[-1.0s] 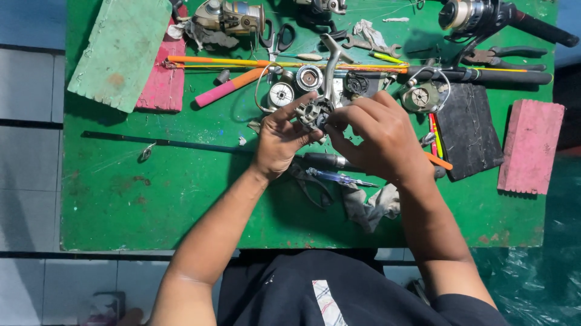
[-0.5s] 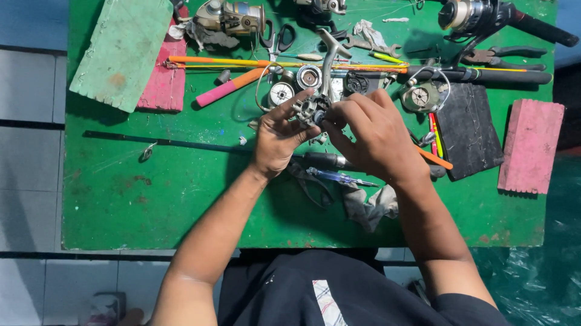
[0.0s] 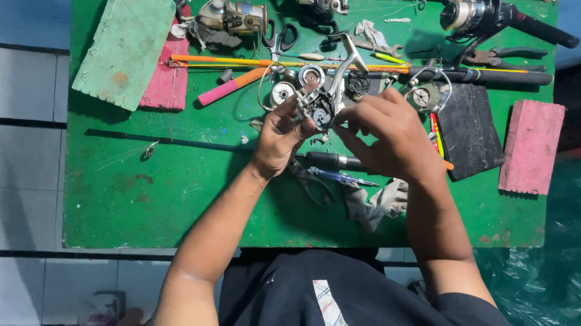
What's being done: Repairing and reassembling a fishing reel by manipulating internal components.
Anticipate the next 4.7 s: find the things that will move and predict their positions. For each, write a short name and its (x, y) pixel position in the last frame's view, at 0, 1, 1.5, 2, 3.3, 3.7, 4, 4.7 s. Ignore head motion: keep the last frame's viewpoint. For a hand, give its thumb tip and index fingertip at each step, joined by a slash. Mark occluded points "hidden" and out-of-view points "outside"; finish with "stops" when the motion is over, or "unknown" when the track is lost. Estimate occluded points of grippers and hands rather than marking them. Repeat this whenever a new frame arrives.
left hand: (318, 119)/(311, 77) (312, 119)/(317, 85) (311, 120)/(319, 84) (315, 125)/(323, 94) (318, 127)/(331, 90) (311, 122)/(328, 92) (307, 116)/(322, 99) (326, 126)/(320, 103)
right hand: (339, 124)/(337, 120) (332, 124)/(326, 119) (333, 126)/(326, 121) (330, 119)/(329, 128) (381, 104)/(390, 73) (378, 118)/(375, 74) (379, 104)/(377, 90) (332, 119)/(323, 104)

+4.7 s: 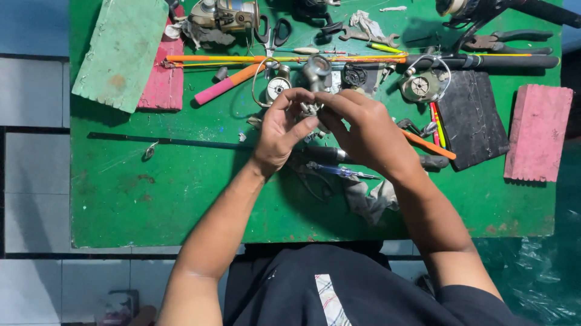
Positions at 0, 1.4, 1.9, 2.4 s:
open silver fishing reel body: (311, 101) (295, 94) (315, 104) (319, 104)
left hand: (319, 122)/(312, 99) (275, 98)/(276, 67) (295, 102)/(302, 76) (302, 106)/(308, 80)
right hand: (323, 114)/(313, 100) (310, 144)/(311, 139) (350, 117)/(352, 96) (341, 117)/(341, 99)

